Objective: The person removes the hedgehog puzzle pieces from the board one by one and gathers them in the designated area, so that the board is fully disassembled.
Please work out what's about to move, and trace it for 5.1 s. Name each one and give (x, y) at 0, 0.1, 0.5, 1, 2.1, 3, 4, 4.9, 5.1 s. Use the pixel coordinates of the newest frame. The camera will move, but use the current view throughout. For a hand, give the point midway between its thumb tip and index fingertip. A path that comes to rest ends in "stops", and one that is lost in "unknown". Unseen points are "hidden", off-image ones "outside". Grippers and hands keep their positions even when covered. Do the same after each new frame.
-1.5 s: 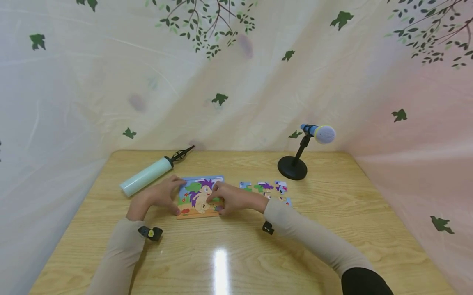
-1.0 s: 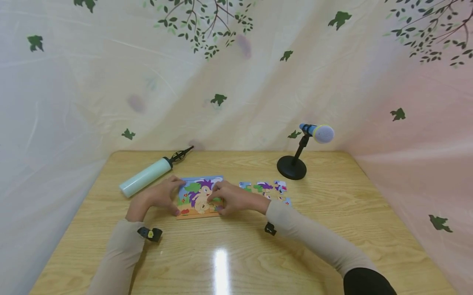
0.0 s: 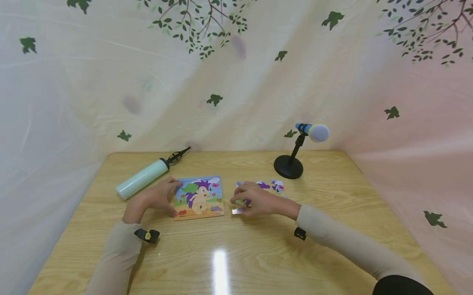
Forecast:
green and orange corner puzzle piece with purple leaf: (240, 207) (244, 208) (261, 211) (281, 213) (286, 219) hidden hidden hidden hidden
right hand: (236, 208) (240, 208) (259, 211) (278, 214) (283, 221) (263, 219) (201, 209) (197, 212) (196, 212)

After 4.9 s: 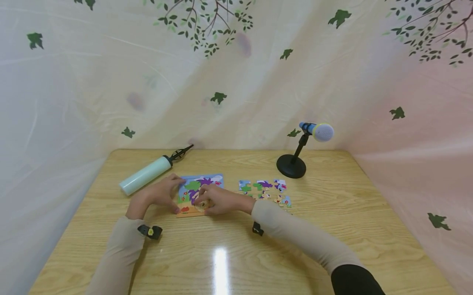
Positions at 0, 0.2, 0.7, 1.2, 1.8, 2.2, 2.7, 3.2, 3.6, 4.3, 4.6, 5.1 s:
beige hedgehog belly puzzle piece: (201, 206) (201, 206) (201, 206) (200, 207) (201, 205) (201, 205) (202, 205) (207, 204) (224, 205) (256, 210) (260, 215) (263, 218)
right hand: (200, 209) (199, 210) (197, 211) (197, 211) (200, 208) (200, 208) (201, 209) (208, 206) (224, 208) (257, 213) (261, 217) (264, 221)

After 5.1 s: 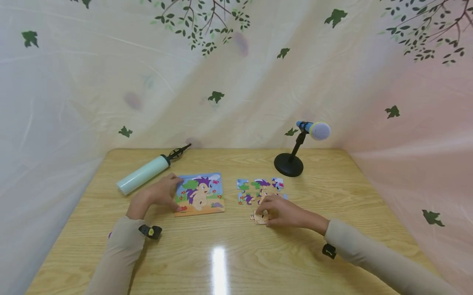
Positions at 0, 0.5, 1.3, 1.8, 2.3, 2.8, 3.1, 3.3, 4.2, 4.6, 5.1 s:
right hand: (262, 220) (268, 221) (268, 220) (267, 220) (268, 220) (260, 217) (239, 213) (225, 209) (187, 205) stops

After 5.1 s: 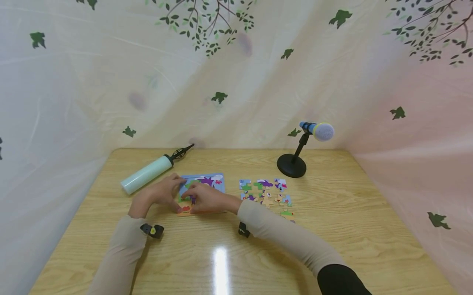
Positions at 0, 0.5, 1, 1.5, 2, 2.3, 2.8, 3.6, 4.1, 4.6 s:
orange corner puzzle piece with red leaf: (187, 206) (188, 205) (190, 205) (200, 203) (215, 202) (227, 202) (241, 210) (252, 217) stops
right hand: (186, 206) (188, 206) (193, 205) (200, 204) (215, 203) (226, 203) (239, 210) (250, 218) stops

